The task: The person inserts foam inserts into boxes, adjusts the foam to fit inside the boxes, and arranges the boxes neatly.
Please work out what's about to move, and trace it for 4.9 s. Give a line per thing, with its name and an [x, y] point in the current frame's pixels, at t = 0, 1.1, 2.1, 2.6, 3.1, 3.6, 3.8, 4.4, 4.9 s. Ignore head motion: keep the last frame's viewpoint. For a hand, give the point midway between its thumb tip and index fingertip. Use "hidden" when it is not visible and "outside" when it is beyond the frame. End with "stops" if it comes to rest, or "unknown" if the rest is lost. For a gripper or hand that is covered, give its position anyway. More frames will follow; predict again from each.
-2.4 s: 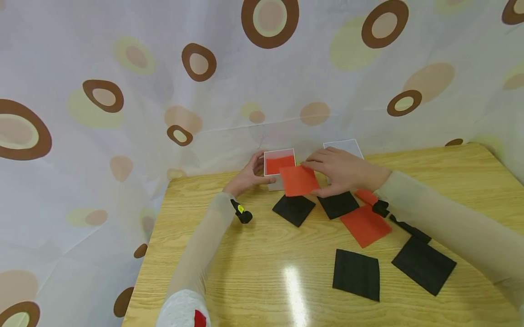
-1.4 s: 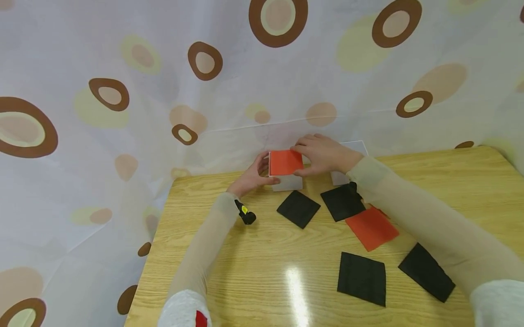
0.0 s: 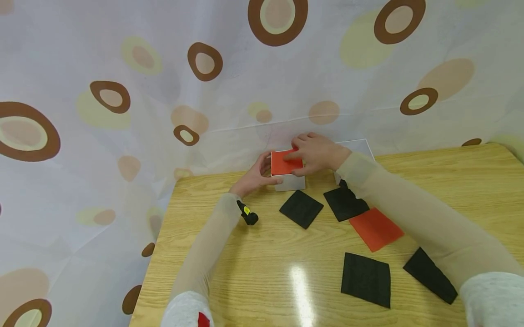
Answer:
right hand: [295, 166] [289, 177] [291, 179] [293, 179] [292, 179] [293, 180] [294, 179] [304, 174] [326, 179]

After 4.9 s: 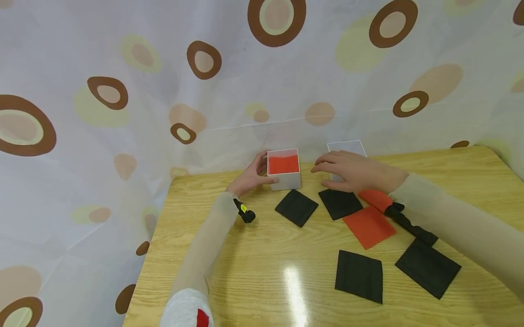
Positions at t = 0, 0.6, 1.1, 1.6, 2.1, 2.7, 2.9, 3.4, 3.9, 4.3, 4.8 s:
red foam square: [369, 226] [369, 226] [369, 226] [369, 226] [369, 226] [369, 227] [368, 226] [368, 225] [368, 212] [360, 198] [338, 180]
right hand: [322, 178] [357, 196] [367, 207] [372, 219] [373, 221] [372, 222] [372, 223] [372, 222] [373, 210] [365, 198] [346, 181]

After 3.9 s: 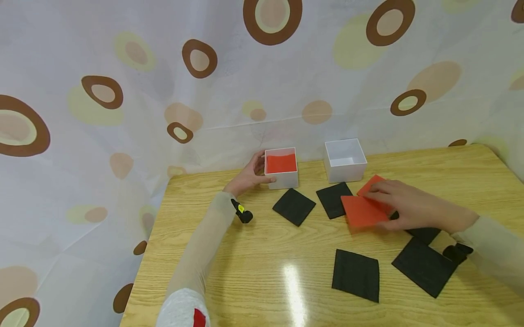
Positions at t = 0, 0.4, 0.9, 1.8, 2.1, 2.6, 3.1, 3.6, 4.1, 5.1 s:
red foam square: [364, 212] [357, 197] [335, 180] [304, 162] [298, 159] [287, 160] [281, 160] [280, 161] [280, 161] [275, 163]
right hand: [370, 209] [362, 197] [344, 180] [314, 162] [308, 159] [297, 160] [289, 162] [288, 163] [287, 164] [282, 176]

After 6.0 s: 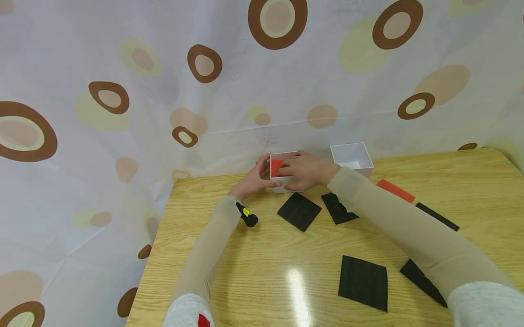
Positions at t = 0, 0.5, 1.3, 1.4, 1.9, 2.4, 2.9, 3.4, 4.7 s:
red foam square: [395, 191] [395, 191] [395, 191] [395, 191] [395, 191] [395, 191] [395, 191] [395, 191] [393, 202]
right hand: [286, 182] [290, 179] [314, 169] [319, 170] [344, 174] [368, 182] [387, 190] [394, 194] [395, 204]

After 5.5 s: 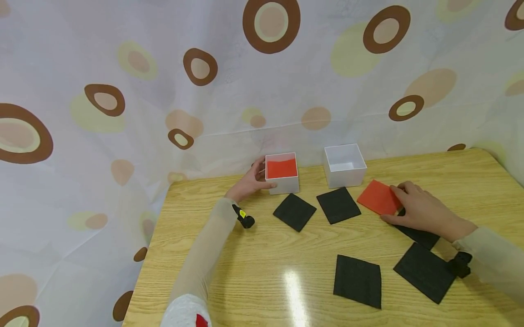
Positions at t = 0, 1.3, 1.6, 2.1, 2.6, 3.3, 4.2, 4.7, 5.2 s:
red foam square: [380, 199] [379, 199] [375, 200] [366, 198] [352, 189] [330, 176] [303, 164] [288, 163] [283, 164]
right hand: [388, 203] [388, 202] [386, 203] [378, 200] [362, 190] [342, 176] [315, 164] [300, 162] [294, 163]

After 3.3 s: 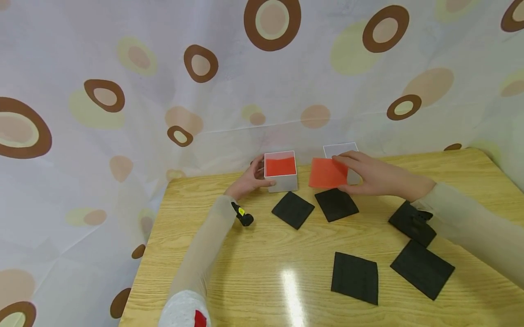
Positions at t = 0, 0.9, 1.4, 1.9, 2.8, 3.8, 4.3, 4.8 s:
red foam square: [328, 174] [302, 162] [288, 161] [283, 162] [279, 163] [278, 164] stops
right hand: [340, 174] [313, 162] [299, 160] [293, 161] [289, 165] [282, 171] [281, 175] [281, 178]

